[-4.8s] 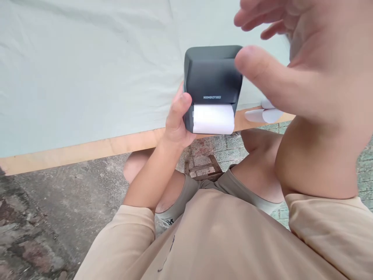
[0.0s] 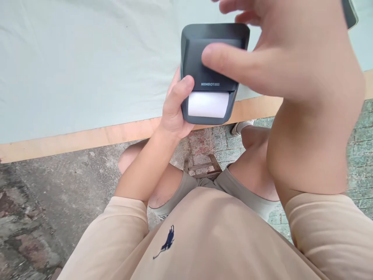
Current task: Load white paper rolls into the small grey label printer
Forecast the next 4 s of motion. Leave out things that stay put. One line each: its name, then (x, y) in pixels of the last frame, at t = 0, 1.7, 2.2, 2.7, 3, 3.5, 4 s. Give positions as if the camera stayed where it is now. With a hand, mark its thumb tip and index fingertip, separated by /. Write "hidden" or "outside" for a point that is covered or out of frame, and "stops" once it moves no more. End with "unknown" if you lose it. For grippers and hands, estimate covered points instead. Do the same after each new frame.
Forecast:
white paper roll with small core: (279, 53) (279, 53) (287, 42) (276, 71) (220, 71) (209, 77) (208, 107)
white paper roll with wide black core: (209, 104) (319, 84) (292, 84) stops
left hand: (189, 63)/(204, 60) (183, 67)/(204, 57) (181, 63)/(204, 53) unknown
right hand: (210, 43)/outside (294, 97)/(305, 74) (302, 48)/(299, 22) (267, 82)/(251, 54) (221, 67)/(211, 54) (226, 36)/(227, 36) (206, 85)/(204, 25)

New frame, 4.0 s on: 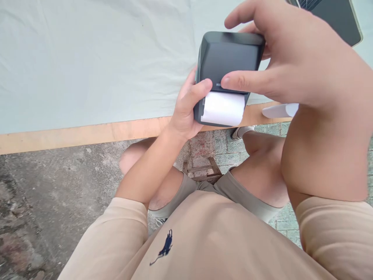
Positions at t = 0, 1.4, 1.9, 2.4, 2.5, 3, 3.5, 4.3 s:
white paper roll with small core: (224, 108) hidden (328, 30) stops
white paper roll with wide black core: (283, 110) (283, 110) (283, 110) (263, 82) (244, 66) (227, 79) (221, 109) (231, 70)
left hand: (210, 69)/(222, 64) (206, 69)/(221, 64) (208, 64)/(227, 62) (215, 66)/(226, 60) (219, 70)/(224, 61) (221, 78)/(221, 66) (217, 68)/(226, 60) (192, 54)/(227, 55)

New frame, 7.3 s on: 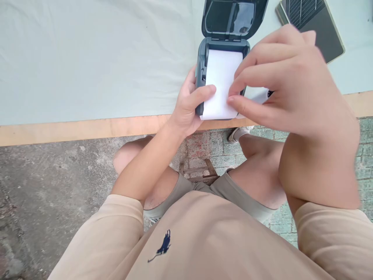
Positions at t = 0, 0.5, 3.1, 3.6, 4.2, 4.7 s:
grey label printer: (223, 74) (227, 79) (220, 89) stops
white paper roll with small core: (223, 79) (224, 104) stops
left hand: (216, 76)/(217, 63) (212, 72)/(226, 54) unknown
right hand: (235, 94)/(235, 96) (249, 49)/(242, 23) unknown

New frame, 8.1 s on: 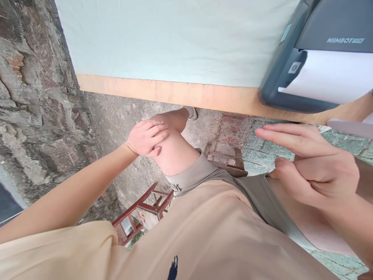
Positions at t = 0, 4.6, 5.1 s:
left hand: (162, 148)/(169, 134) (332, 73)/(351, 6) unknown

